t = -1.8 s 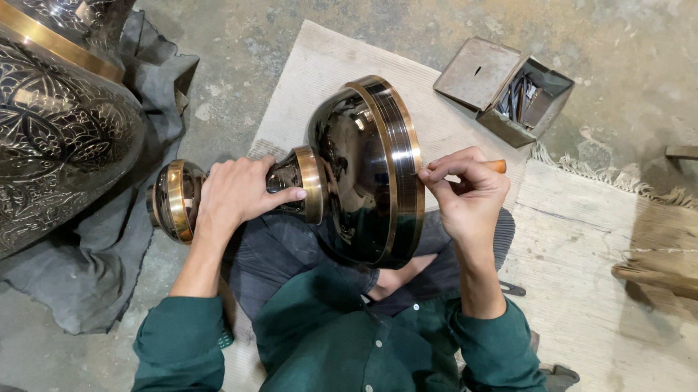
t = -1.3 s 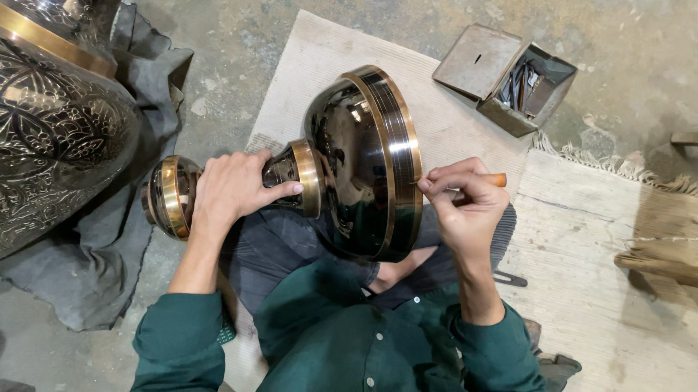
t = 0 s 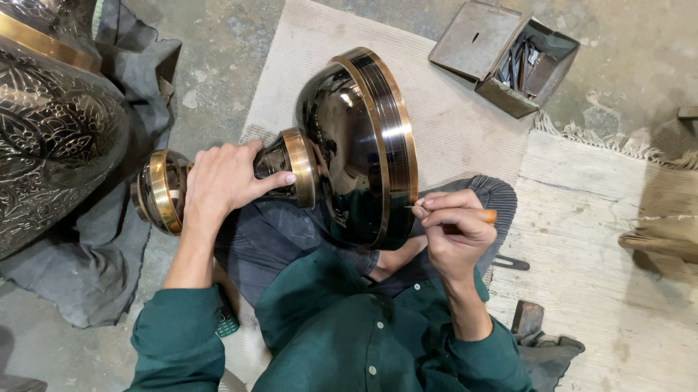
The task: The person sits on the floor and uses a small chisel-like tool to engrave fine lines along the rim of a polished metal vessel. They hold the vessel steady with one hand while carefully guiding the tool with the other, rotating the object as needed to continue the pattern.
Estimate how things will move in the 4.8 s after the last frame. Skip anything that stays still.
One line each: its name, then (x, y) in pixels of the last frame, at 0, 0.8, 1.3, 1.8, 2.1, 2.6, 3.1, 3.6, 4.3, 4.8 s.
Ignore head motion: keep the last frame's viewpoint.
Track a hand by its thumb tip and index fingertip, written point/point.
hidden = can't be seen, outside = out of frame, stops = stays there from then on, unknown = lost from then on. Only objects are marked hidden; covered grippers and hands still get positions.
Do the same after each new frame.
orange-handled engraving chisel: (458, 212) (453, 229) (451, 231) (415, 239) (438, 200) (480, 119) (454, 112) (454, 123) (456, 132) (458, 148)
right hand: (412, 199)/(421, 213) (410, 213)/(417, 228) (411, 221)/(417, 231) (388, 243)/(389, 240) (402, 197)/(405, 208) (432, 129)/(443, 100) (407, 121)/(412, 111) (410, 130)/(416, 131) (411, 138)/(415, 140) (414, 150)/(419, 157)

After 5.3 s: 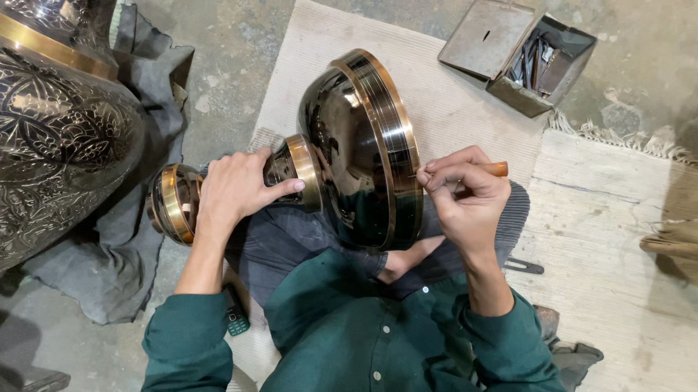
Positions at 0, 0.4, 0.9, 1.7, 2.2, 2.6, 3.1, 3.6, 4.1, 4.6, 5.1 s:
orange-handled engraving chisel: (467, 172) (467, 178) (466, 190) (465, 209) (463, 220) (467, 217) (431, 232) (488, 164) (461, 136) (465, 140) (467, 155)
left hand: (305, 187)/(265, 161) (305, 186)/(265, 161) (305, 187)/(264, 161) (305, 187)/(265, 164) (306, 188)/(264, 164) (305, 185)/(264, 161) (304, 181)/(265, 154) stops
right hand: (423, 172)/(429, 182) (425, 176)/(431, 186) (424, 187)/(432, 200) (423, 206)/(431, 219) (425, 216)/(431, 230) (430, 215)/(435, 222) (402, 231)/(408, 234) (442, 174)/(450, 151) (413, 140)/(418, 130) (419, 143)/(426, 145) (420, 155)/(426, 164)

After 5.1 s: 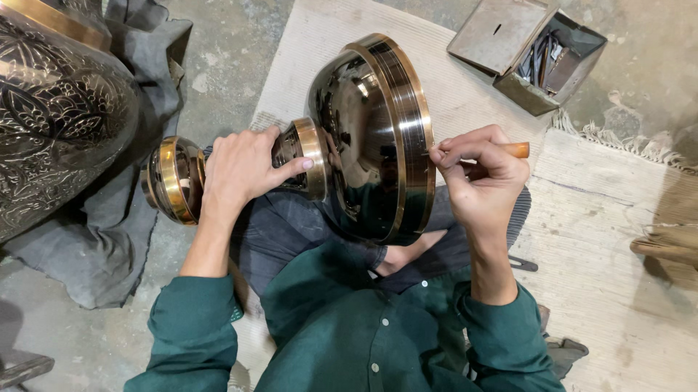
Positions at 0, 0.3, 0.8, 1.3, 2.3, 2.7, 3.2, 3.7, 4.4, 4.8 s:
orange-handled engraving chisel: (484, 152) (483, 162) (481, 170) (480, 187) (474, 212) (470, 221) (469, 229) (432, 232) (497, 152) (479, 153)
right hand: (435, 150)/(442, 159) (436, 159)/(444, 169) (436, 165)/(443, 177) (435, 181)/(442, 196) (434, 205)/(439, 220) (435, 216)/(437, 228) (431, 218)/(433, 230) (405, 238)/(412, 239) (452, 154)/(468, 125) (434, 150)/(441, 138)

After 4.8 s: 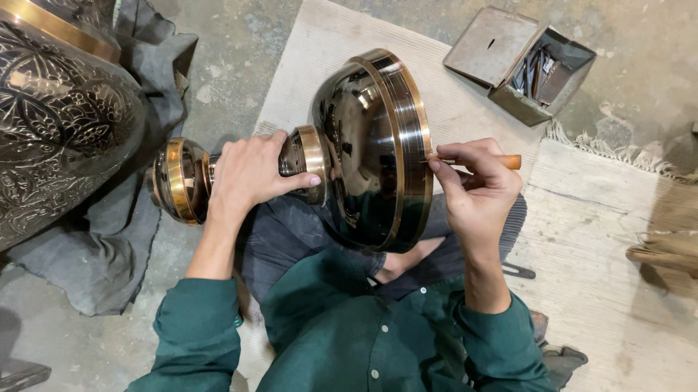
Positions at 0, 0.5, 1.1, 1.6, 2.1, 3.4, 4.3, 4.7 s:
orange-handled engraving chisel: (478, 162) (479, 173) (477, 190) (475, 204) (471, 215) (464, 236) (447, 210) (501, 158)
left hand: (319, 182)/(280, 142) (321, 182)/(279, 146) (321, 184)/(279, 146) (321, 183)/(281, 142) (321, 183)/(280, 144) (320, 183)/(280, 146) (316, 162)/(276, 144) (319, 160)/(279, 143)
right hand: (435, 160)/(442, 148) (437, 170)/(439, 169) (433, 185)/(438, 190) (432, 196)/(438, 204) (432, 206)/(435, 216) (428, 225)/(429, 234) (415, 202)/(419, 211) (451, 158)/(464, 140)

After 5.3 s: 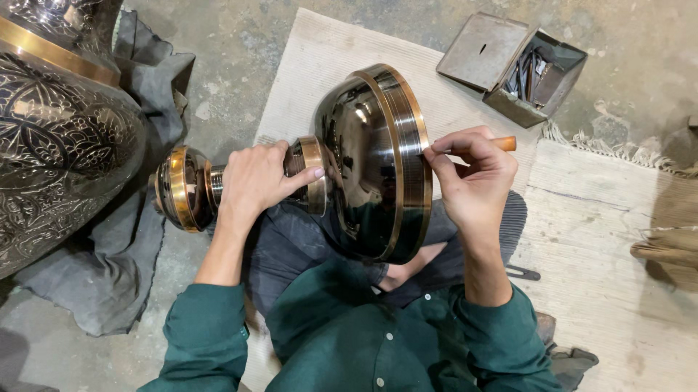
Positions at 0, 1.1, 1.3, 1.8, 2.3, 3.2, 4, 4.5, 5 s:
orange-handled engraving chisel: (474, 147) (474, 178) (475, 183) (474, 196) (471, 207) (466, 231) (462, 245) (448, 243) (449, 225)
right hand: (430, 151)/(436, 147) (432, 175)/(439, 186) (433, 179)/(440, 192) (432, 193)/(439, 207) (430, 203)/(438, 218) (429, 224)/(433, 238) (424, 235)/(429, 248) (419, 255)/(424, 242) (418, 221)/(415, 232)

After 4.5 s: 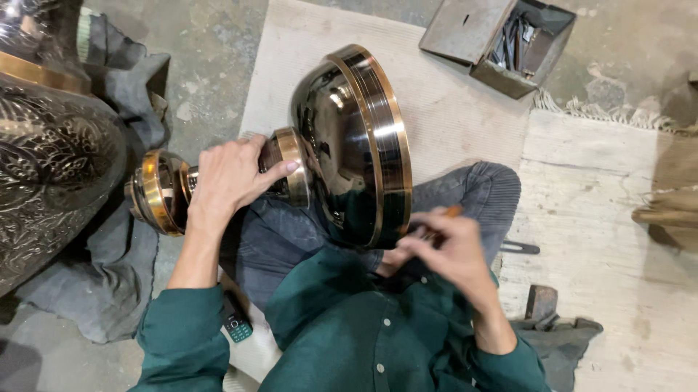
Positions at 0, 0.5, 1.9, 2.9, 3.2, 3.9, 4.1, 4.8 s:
orange-handled engraving chisel: (436, 225) (435, 207) (452, 126) (454, 135) (456, 144) (458, 171) (456, 176) (453, 197)
right hand: (407, 240)/(411, 226) (402, 205)/(401, 216) (410, 132)/(412, 130) (409, 141)/(412, 143) (411, 148)/(416, 154) (414, 171)/(418, 181) (416, 176)/(419, 189) (411, 195)/(418, 208)

